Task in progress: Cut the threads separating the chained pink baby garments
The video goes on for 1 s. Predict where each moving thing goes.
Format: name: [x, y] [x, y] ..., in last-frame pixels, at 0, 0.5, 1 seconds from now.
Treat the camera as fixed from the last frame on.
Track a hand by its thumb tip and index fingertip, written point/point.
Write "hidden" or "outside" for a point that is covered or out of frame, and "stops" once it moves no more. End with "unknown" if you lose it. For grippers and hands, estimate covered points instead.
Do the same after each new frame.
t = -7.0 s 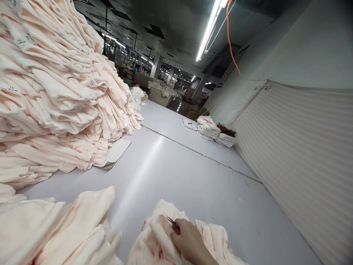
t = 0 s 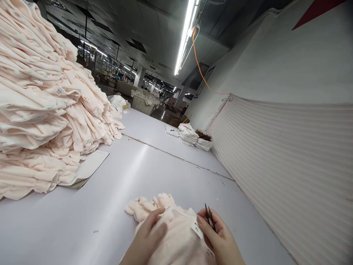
pale pink baby garment: [175, 237] [160, 229] [161, 229]
black thread snips: [211, 219] [178, 210] [182, 218]
left hand: [170, 230]/[166, 219] [154, 204]/[154, 210] [156, 213]/[146, 191]
right hand: [195, 214]/[196, 218] [173, 210]/[176, 213] [174, 218]/[170, 224]

